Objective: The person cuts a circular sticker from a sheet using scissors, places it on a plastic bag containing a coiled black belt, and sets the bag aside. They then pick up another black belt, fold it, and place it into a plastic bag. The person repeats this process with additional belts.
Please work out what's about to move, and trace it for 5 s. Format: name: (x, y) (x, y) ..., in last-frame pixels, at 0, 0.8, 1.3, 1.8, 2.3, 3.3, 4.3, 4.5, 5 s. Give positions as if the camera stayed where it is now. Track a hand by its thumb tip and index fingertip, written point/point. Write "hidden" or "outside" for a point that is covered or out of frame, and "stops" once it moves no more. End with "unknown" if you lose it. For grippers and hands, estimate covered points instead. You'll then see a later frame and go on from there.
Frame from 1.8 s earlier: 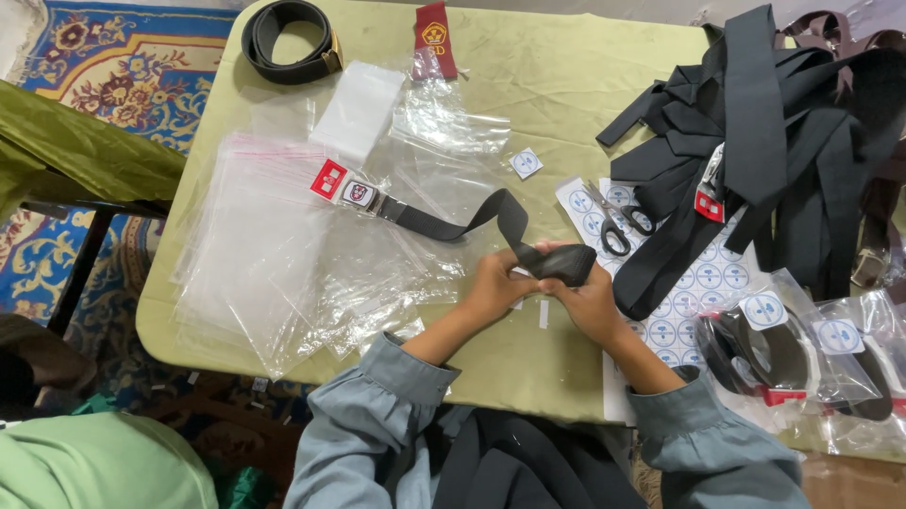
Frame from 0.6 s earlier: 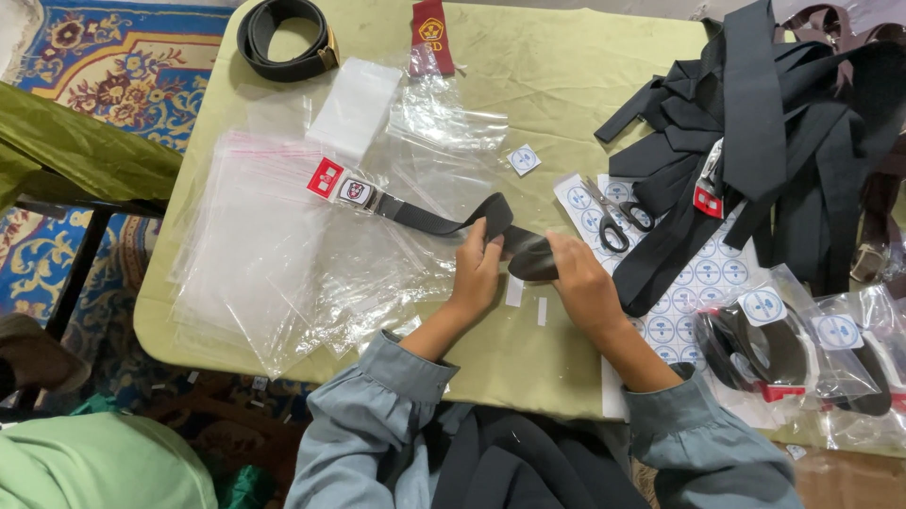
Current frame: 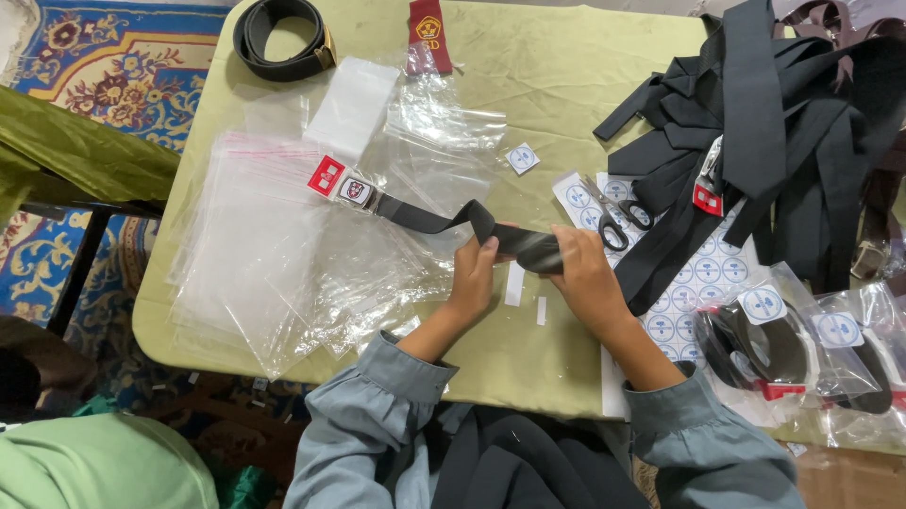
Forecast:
black belt with silver buckle and red tag: (471, 219) (483, 221) (495, 226) (482, 223) (492, 224) (516, 234) (521, 250) (522, 250) (524, 243)
left hand: (494, 233)/(516, 229) (523, 241)/(510, 225) (540, 253)/(533, 241) (516, 232)/(514, 222) (518, 236)/(520, 228) (536, 265)/(518, 234) (535, 282)/(521, 242) (529, 280)/(517, 236) (509, 261)/(499, 223)
right hand: (542, 261)/(555, 226) (558, 251)/(558, 224) (523, 273)/(541, 238) (536, 267)/(577, 216) (542, 273)/(570, 234) (553, 264)/(566, 234) (555, 263)/(560, 253) (551, 269)/(563, 264) (575, 257)/(575, 265)

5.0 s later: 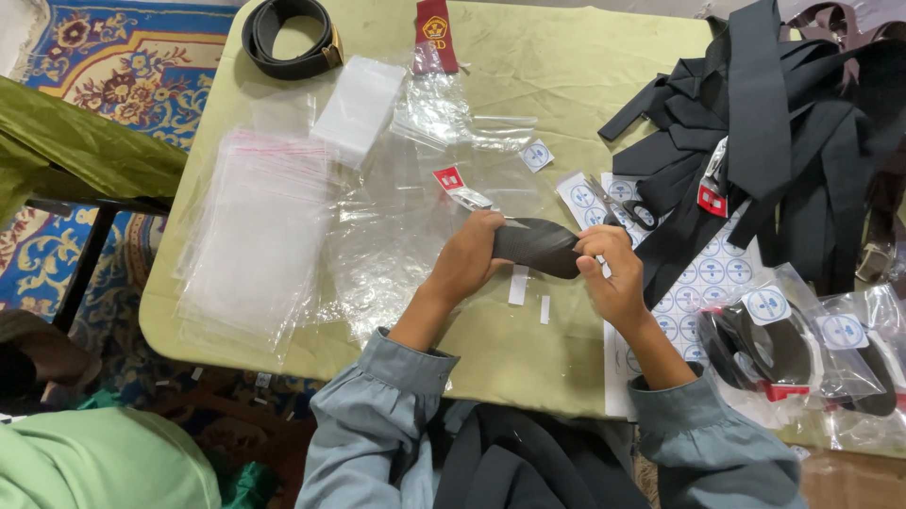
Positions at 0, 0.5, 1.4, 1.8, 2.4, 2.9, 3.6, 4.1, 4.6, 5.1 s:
left hand: (514, 259)/(504, 221) (520, 261)/(511, 227) (532, 267)/(527, 235) (546, 291)/(540, 222) (510, 250)/(518, 234) (491, 234)/(509, 229) (518, 244)/(518, 217) (523, 250)/(503, 215) (507, 237)/(502, 212) (490, 234)/(490, 222)
right hand: (580, 255)/(580, 263) (582, 249)/(568, 232) (596, 241)/(578, 244) (587, 251)/(571, 253) (546, 274)/(548, 236) (535, 283)/(546, 233) (545, 269)/(552, 235) (530, 282)/(541, 239) (523, 285)/(546, 232) (541, 285)/(534, 242)

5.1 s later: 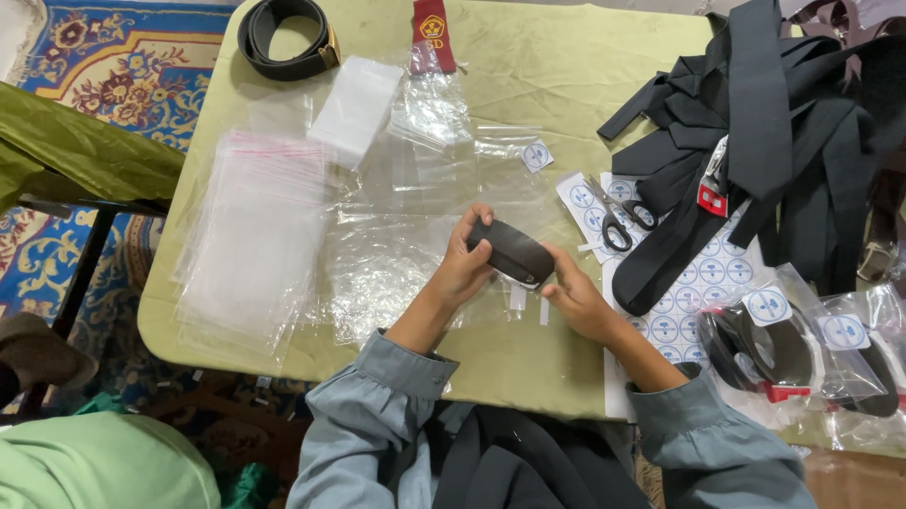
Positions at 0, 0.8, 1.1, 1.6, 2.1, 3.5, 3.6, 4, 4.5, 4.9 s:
black belt with silver buckle and red tag: (512, 252) (555, 231) (534, 231) (520, 238) (542, 263) (527, 284) (530, 293) (536, 303) (537, 306) (541, 293)
left hand: (489, 236)/(488, 223) (529, 255)/(559, 303) (504, 232)/(528, 202) (509, 230)/(516, 203) (524, 256)/(523, 241) (535, 266)/(526, 252) (540, 276)/(527, 262) (535, 277)/(532, 254) (484, 264)/(486, 240) (471, 231)/(475, 221)
right hand: (541, 286)/(534, 243) (583, 270)/(573, 265) (562, 277)/(555, 259) (543, 279)/(537, 261) (525, 307)/(565, 233) (550, 283)/(525, 261) (549, 280)/(529, 258) (544, 284)/(535, 267) (543, 298)/(538, 276) (548, 276)/(548, 259)

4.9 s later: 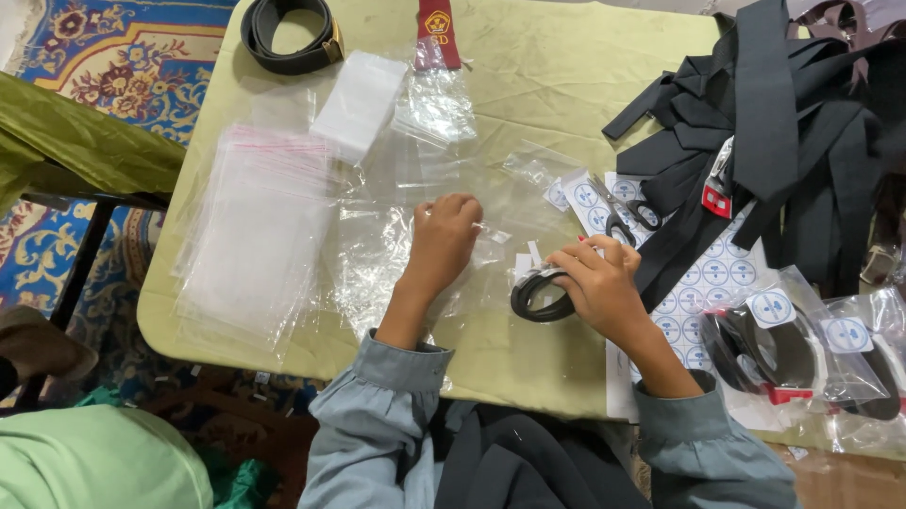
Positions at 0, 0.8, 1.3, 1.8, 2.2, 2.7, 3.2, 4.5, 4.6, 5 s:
black belt with silver buckle and red tag: (544, 293) (539, 286) (545, 285) (542, 295) (567, 280) (539, 320) (556, 310) (548, 274) (547, 274) (553, 267)
clear plastic bag: (460, 223) (454, 227) (443, 210) (452, 193) (458, 191) (462, 203) (473, 213) (484, 192) (486, 195) (498, 208)
left hand: (474, 230)/(478, 219) (427, 202)/(425, 211) (427, 216)/(423, 223) (475, 217)/(479, 223) (505, 246)/(513, 246) (529, 275)/(524, 278) (516, 275)/(493, 280) (508, 239)/(507, 221) (517, 250)/(515, 223) (526, 267)/(529, 231)
right hand: (551, 276)/(551, 258) (555, 282)/(559, 253) (564, 275)/(567, 254) (559, 268)/(556, 261) (573, 262)/(563, 247) (535, 305)/(531, 286) (559, 288)/(555, 265) (562, 265)/(567, 259) (560, 264)/(566, 259) (568, 257)/(575, 252)

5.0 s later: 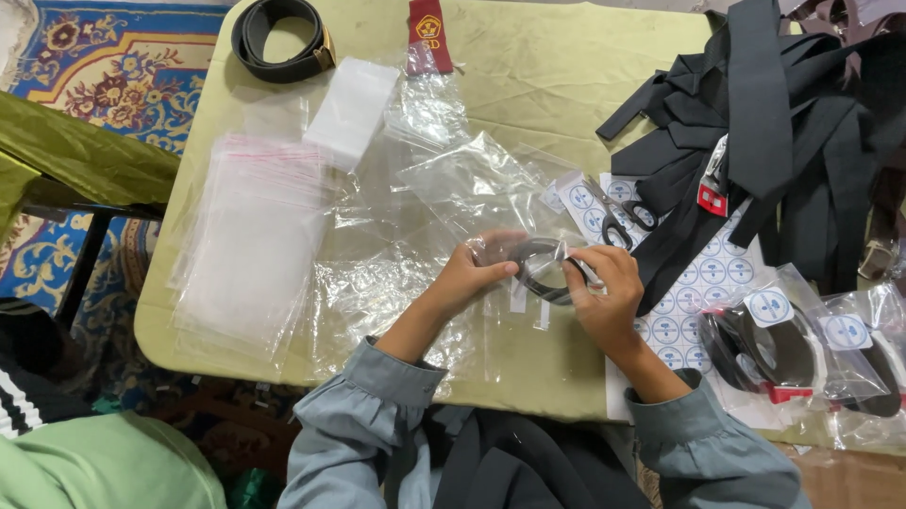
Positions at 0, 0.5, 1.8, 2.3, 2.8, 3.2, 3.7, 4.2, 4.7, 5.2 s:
black belt with silver buckle and red tag: (549, 270) (527, 279) (517, 266) (535, 258) (531, 259) (527, 261) (529, 256) (538, 251) (532, 252) (530, 253)
clear plastic bag: (493, 212) (493, 226) (496, 232) (509, 231) (517, 242) (519, 244) (523, 244) (528, 246) (531, 255) (530, 263)
left hand: (523, 271)/(525, 234) (527, 279)/(530, 243) (490, 258)/(520, 217) (515, 275)/(531, 225) (529, 310)/(535, 243) (526, 325)/(530, 217) (530, 309)/(515, 203) (530, 305)/(520, 210) (524, 302)/(525, 213) (511, 304)/(510, 203)
right hand: (564, 259)/(571, 254) (545, 284)/(550, 269) (545, 273)/(544, 263) (555, 268)/(551, 265) (552, 279)/(548, 274) (538, 288)/(531, 274) (524, 288)/(521, 268) (548, 283)/(539, 270) (539, 288)/(525, 276) (541, 289)/(526, 276)

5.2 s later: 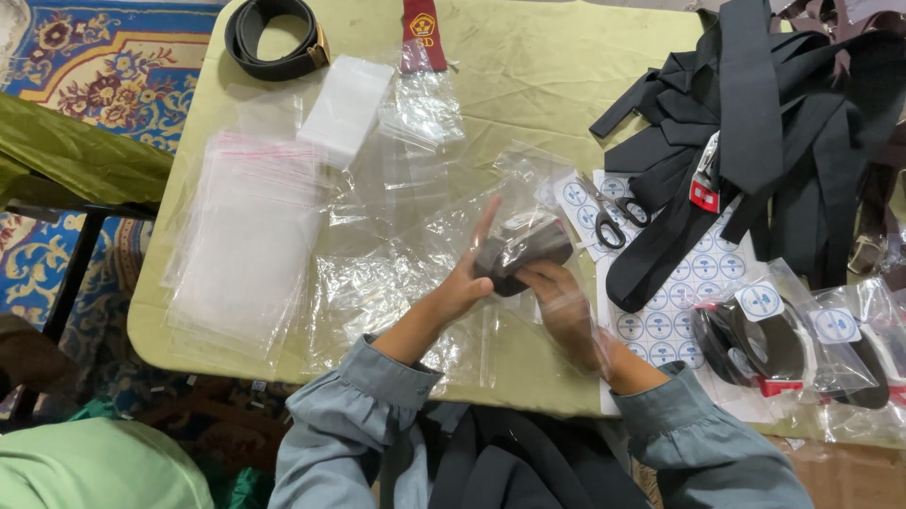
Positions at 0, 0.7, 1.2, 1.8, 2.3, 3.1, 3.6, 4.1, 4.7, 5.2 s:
black belt with silver buckle and red tag: (524, 250) (525, 246) (521, 248) (517, 243) (517, 235) (418, 183) (454, 195) (455, 195) (449, 192) (448, 188)
clear plastic bag: (524, 260) (519, 258) (519, 261) (520, 261) (520, 259) (467, 206) (486, 221) (485, 222) (482, 223) (479, 231)
black-handled scissors: (612, 213) (612, 213) (612, 213) (612, 213) (612, 213) (612, 213) (595, 220) (594, 229) (571, 225) (571, 216)
strip of round blue stickers: (580, 205) (580, 205) (580, 205) (580, 205) (580, 205) (580, 205) (580, 205) (580, 205) (580, 205) (575, 227)
left hand: (504, 301)/(503, 201) (529, 298)/(512, 203) (521, 300)/(507, 208) (523, 293)/(518, 213) (529, 297)/(528, 234) (431, 195)/(402, 187) (465, 217)/(402, 187) (461, 220)/(402, 185) (443, 213)/(388, 166) (443, 215)/(427, 187)
right hand: (535, 286)/(520, 273) (537, 280)/(524, 268) (528, 287)/(537, 273) (527, 283)/(522, 282) (526, 276)/(509, 263) (572, 279)/(552, 278) (581, 251)/(610, 212) (574, 262)/(610, 227) (568, 271)/(579, 234) (596, 232)/(604, 243)

